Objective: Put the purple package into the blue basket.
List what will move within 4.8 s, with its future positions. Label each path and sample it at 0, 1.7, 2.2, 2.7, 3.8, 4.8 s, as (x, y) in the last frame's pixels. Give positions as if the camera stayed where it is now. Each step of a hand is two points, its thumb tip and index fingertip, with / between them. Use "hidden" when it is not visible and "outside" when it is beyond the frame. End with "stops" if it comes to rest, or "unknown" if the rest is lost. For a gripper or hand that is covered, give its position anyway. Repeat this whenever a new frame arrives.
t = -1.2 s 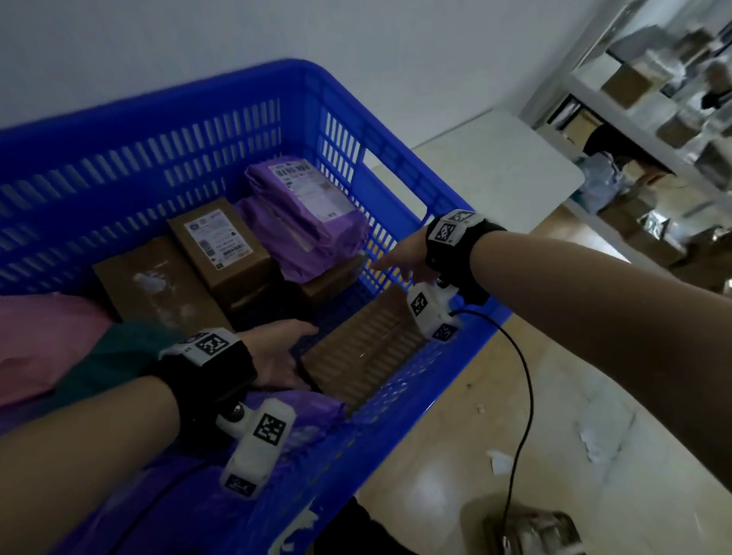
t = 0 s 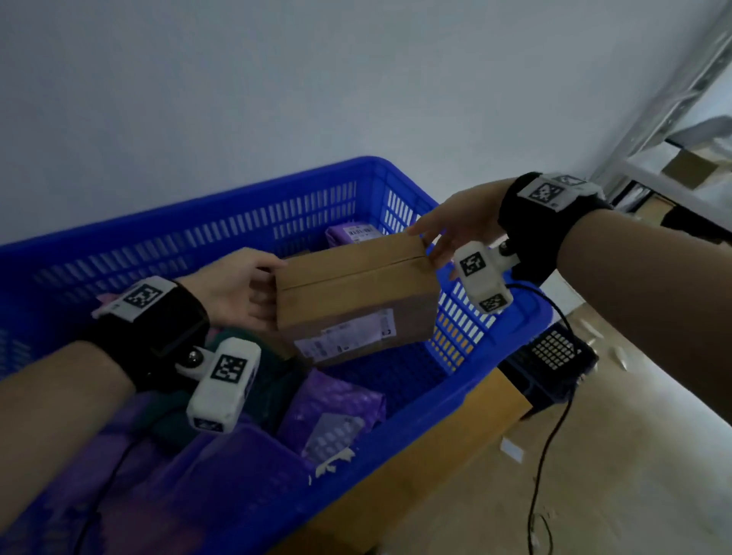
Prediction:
wide cardboard box with yellow-marked label: (356, 298) (407, 318) (395, 331) (403, 352) (404, 363) (404, 363)
thick purple package with white label: (332, 414) (332, 414) (332, 414) (332, 414) (318, 394) (349, 294)
left hand: (292, 267)/(285, 281) (351, 331)/(352, 340) (355, 358)/(349, 346) (365, 365)/(356, 363) (309, 351)/(299, 354) (316, 316)/(294, 314)

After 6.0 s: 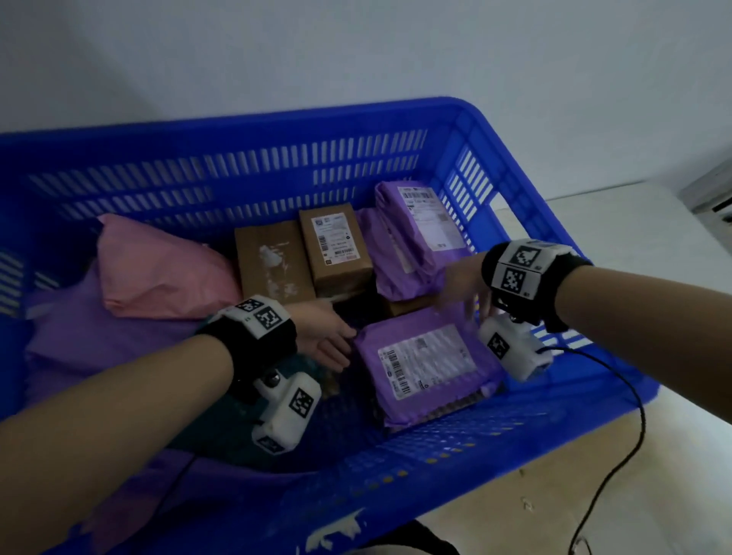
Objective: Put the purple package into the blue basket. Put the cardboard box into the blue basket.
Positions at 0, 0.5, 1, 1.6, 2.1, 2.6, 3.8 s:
long cardboard box with torn label residue: (273, 266) (270, 280) (261, 280) (226, 296) (212, 229) (199, 253) (271, 187)
left hand: (352, 336)/(349, 337) (253, 300)/(255, 307) (245, 306)/(253, 302) (198, 221)/(199, 233) (155, 86)/(179, 146) (111, 142)/(130, 201) (239, 235)/(238, 249)
right hand: (437, 309)/(453, 314) (302, 302)/(314, 299) (292, 320)/(291, 320) (259, 248)/(257, 256) (208, 138)/(183, 140) (203, 212)/(188, 184) (307, 219)/(302, 170)

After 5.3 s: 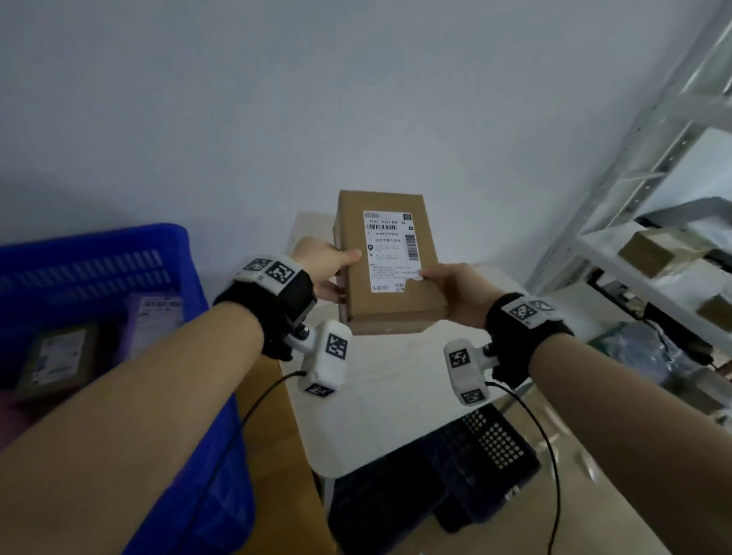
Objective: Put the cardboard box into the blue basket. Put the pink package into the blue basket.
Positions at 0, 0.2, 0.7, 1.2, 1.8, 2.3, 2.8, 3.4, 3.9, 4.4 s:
long cardboard box with torn label residue: (389, 261) (384, 321) (362, 378) (359, 377) (352, 351) stops
left hand: (362, 255)/(351, 263) (364, 319)/(358, 322) (336, 391)/(330, 380) (339, 366)/(331, 352) (118, 243)/(120, 231) outside outside outside outside outside
right hand: (415, 276)/(401, 269) (408, 338)/(401, 326) (388, 383)/(384, 369) (385, 357)/(385, 344) (198, 231)/(202, 226) outside outside outside outside outside

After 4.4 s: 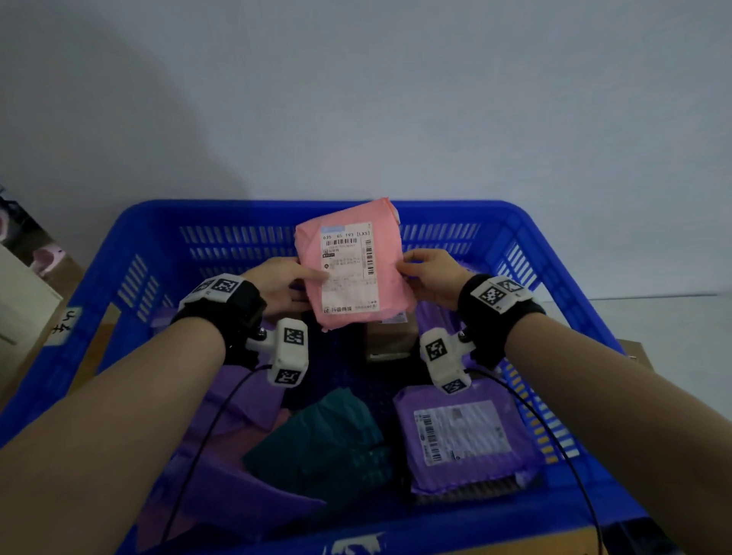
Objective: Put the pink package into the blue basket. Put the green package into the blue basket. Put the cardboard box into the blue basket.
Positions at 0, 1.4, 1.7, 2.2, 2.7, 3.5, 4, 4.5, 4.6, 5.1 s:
pink package: (353, 264) (400, 296) stops
green package: (323, 449) (323, 449) (323, 452) (302, 343) (280, 294) (290, 341) (272, 360) (244, 339) (241, 335) (238, 320)
small cardboard box: hidden hidden hidden (328, 440) (328, 440) (328, 440) (328, 440) (304, 439) (303, 440) (337, 401)
left hand: (329, 280)/(331, 269) (292, 346)/(295, 331) (279, 355)/(282, 344) (243, 315)/(246, 327) (248, 291)/(243, 292) (241, 337)/(240, 335) (220, 346)/(220, 341) (191, 328)/(191, 326) (190, 332)/(187, 326) (186, 316)/(183, 305)
right hand: (395, 265)/(394, 270) (319, 403)/(309, 368) (324, 422)/(305, 406) (328, 317)/(322, 307) (325, 306)/(314, 293) (316, 375)/(322, 329) (356, 420)/(346, 390) (317, 455)/(301, 395) (314, 450)/(300, 395) (327, 399)/(333, 366)

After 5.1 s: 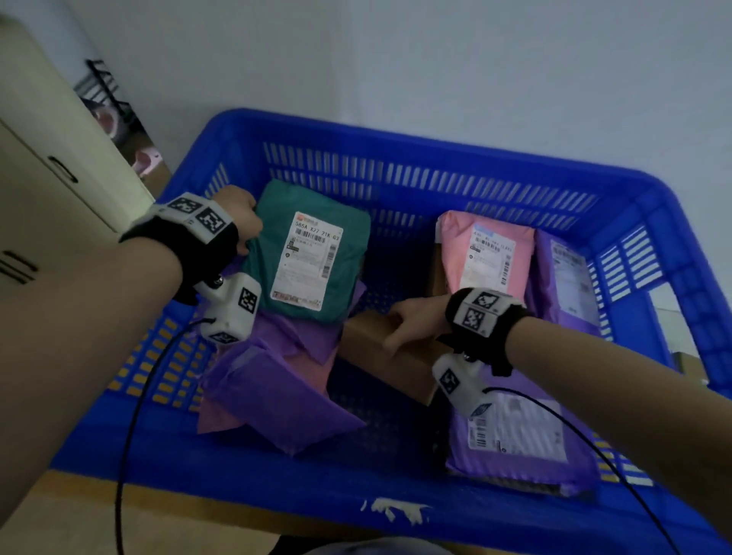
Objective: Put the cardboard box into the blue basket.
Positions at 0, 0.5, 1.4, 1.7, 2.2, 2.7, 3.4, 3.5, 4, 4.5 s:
green package: (307, 252) (316, 247) (297, 215) (314, 229) (287, 238) (300, 261) (311, 257) (311, 261) (328, 288) (380, 332)
small cardboard box: (391, 356) (388, 264) (365, 235) (377, 270) (379, 345) (376, 333) (396, 290) (399, 285) stops
left hand: (259, 237)/(257, 226) (279, 232)/(282, 221) (275, 199)/(287, 193) (278, 212)/(292, 206) (235, 219)/(242, 209) (258, 241)/(254, 220) (264, 239)/(271, 225) (264, 242)/(273, 230) (274, 268)/(288, 259) (325, 319)/(326, 312)
right hand: (380, 351)/(389, 319) (394, 250)/(381, 257) (406, 194)/(389, 198) (356, 250)/(365, 246) (376, 333)/(385, 327) (391, 328)/(393, 327) (378, 321)/(376, 296) (384, 313)/(382, 289) (381, 304)/(382, 284) (433, 313)/(423, 289)

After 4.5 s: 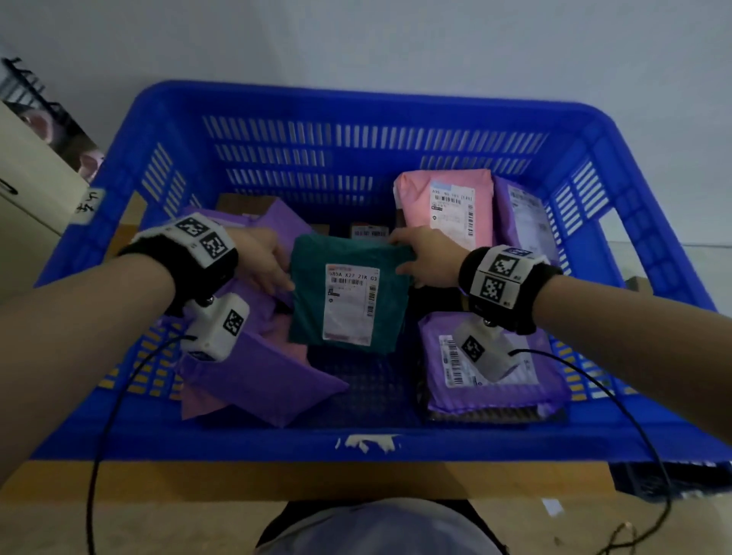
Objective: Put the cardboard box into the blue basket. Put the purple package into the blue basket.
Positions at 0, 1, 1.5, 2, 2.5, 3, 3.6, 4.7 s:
green package: (349, 294) (362, 374) stops
flat purple package with '20' label: (280, 229) (280, 229) (294, 241) (291, 231) (275, 205) (249, 174) (326, 152) (349, 263)
left hand: (293, 289)/(294, 283) (233, 307)/(244, 305) (261, 240)/(249, 236) (264, 239)/(252, 229) (256, 229)/(250, 229) (240, 217)/(248, 218) (308, 182)/(274, 159) (307, 267)/(305, 255)
right hand: (398, 269)/(387, 247) (398, 334)/(398, 330) (371, 329)/(352, 319) (362, 341)/(372, 343) (297, 298)/(302, 237) (320, 241)/(314, 229) (360, 186)/(357, 172) (372, 251)/(387, 201)

